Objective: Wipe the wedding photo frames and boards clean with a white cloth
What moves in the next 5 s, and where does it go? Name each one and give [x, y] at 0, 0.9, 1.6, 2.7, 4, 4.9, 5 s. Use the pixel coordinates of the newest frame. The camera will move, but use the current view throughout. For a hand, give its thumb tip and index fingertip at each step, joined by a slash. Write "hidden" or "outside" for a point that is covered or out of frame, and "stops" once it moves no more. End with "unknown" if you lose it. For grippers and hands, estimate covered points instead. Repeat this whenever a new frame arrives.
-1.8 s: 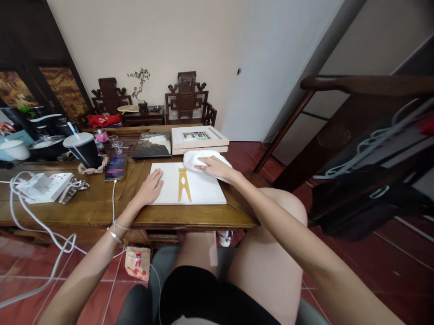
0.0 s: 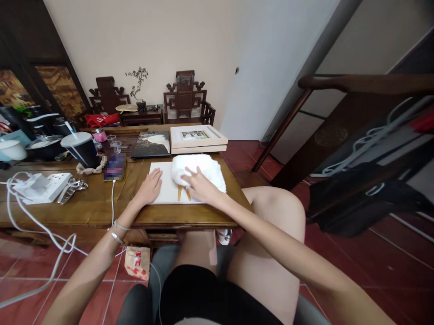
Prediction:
white cloth: [198, 172] [189, 179] [184, 168] [179, 188] [217, 186] stops
left hand: [161, 180]/[163, 173] [160, 180]/[163, 172] [159, 178]/[163, 170] [148, 166]/[153, 163] [162, 180]/[164, 173] stops
right hand: [189, 187]/[180, 185] [184, 197]/[174, 196] [173, 185]/[167, 181] [182, 206]/[172, 209] [225, 202]/[223, 207] [220, 200]/[225, 205] [217, 195]/[226, 202]

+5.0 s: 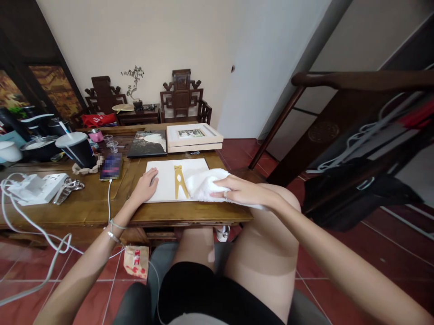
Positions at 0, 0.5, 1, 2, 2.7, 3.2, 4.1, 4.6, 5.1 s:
white cloth: [214, 185] [201, 159] [213, 189] [212, 184] [192, 191] [185, 166] [171, 171] [185, 166] [174, 160]
left hand: [158, 179]/[161, 172] [157, 179]/[160, 172] [158, 179]/[161, 172] [157, 178]/[159, 172] [158, 179]/[161, 172] [158, 179]/[161, 171] [142, 165]/[152, 162] [157, 177]/[161, 174] [159, 179]/[161, 175]
right hand: [212, 192]/[221, 199] [193, 159]/[194, 162] [212, 197]/[217, 202] [205, 188]/[212, 194] [192, 212]/[179, 211] [177, 180]/[168, 178] [162, 190]/[153, 187] [173, 173]/[171, 175] [162, 159]/[164, 160]

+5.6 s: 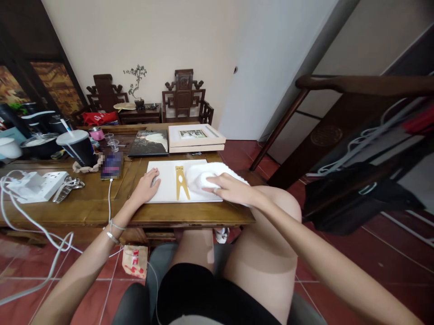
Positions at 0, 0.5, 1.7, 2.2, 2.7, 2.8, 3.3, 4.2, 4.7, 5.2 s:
white cloth: [210, 179] [201, 161] [198, 177] [195, 166] [189, 188] [189, 189] [183, 173] [171, 181] [181, 163] [183, 159]
left hand: [160, 180]/[161, 175] [160, 180]/[161, 175] [160, 180]/[163, 175] [160, 180]/[162, 171] [159, 179]/[161, 172] [158, 179]/[161, 171] [158, 179]/[162, 171] [143, 164]/[150, 161] [159, 180]/[162, 173] [159, 180]/[162, 173]
right hand: [210, 190]/[212, 193] [193, 161]/[193, 165] [192, 193]/[182, 193] [185, 173]/[178, 175] [187, 206]/[177, 206] [187, 203]/[177, 205] [175, 191]/[167, 189] [164, 201]/[155, 199] [166, 163]/[168, 169] [173, 156]/[174, 158]

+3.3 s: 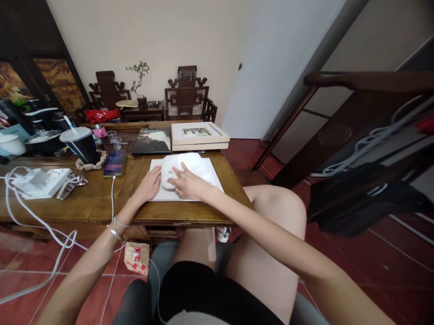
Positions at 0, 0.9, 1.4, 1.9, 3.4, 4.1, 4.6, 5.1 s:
white cloth: [186, 172] [174, 179] [185, 161] [186, 157] [220, 192] [207, 165] [209, 172] [194, 185]
left hand: [161, 177]/[165, 169] [146, 162]/[153, 159] [162, 178]/[165, 170] stops
right hand: [178, 190]/[170, 187] [167, 199]/[158, 197] [169, 161]/[171, 166] [176, 154]/[177, 156] [221, 203]/[226, 208] [202, 175]/[207, 178] [198, 168]/[204, 175] [190, 205]/[179, 206]

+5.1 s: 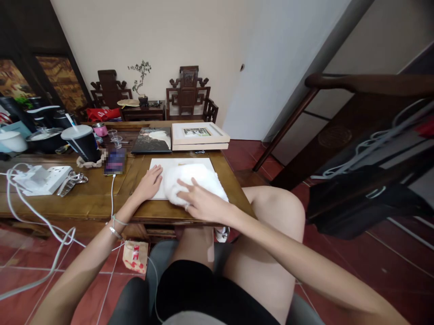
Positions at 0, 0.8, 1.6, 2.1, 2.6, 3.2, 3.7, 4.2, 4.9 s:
white cloth: [193, 184] [187, 181] [172, 171] [183, 161] [187, 157] [214, 180] [206, 163] [208, 173] [215, 189]
left hand: [161, 177]/[164, 169] [160, 177]/[164, 169] [144, 162]/[150, 157] [163, 176]/[166, 171] stops
right hand: [189, 204]/[178, 205] [178, 202]/[169, 199] [164, 191]/[155, 188] [168, 163]/[169, 167] [181, 155]/[183, 157] [221, 200]/[207, 200] [207, 178]/[197, 178] [218, 181]/[212, 185] [228, 201]/[217, 204]

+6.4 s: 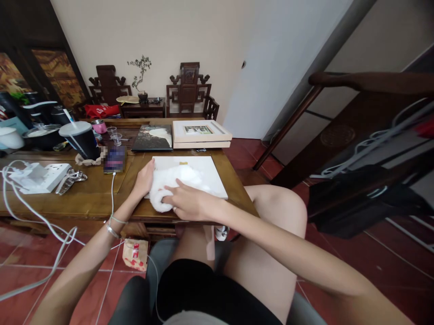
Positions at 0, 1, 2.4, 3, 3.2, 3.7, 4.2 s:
white cloth: [176, 187] hidden [215, 181] [216, 174] [219, 187] [198, 166] [191, 163]
left hand: [150, 161]/[155, 158] [159, 175]/[164, 169] stops

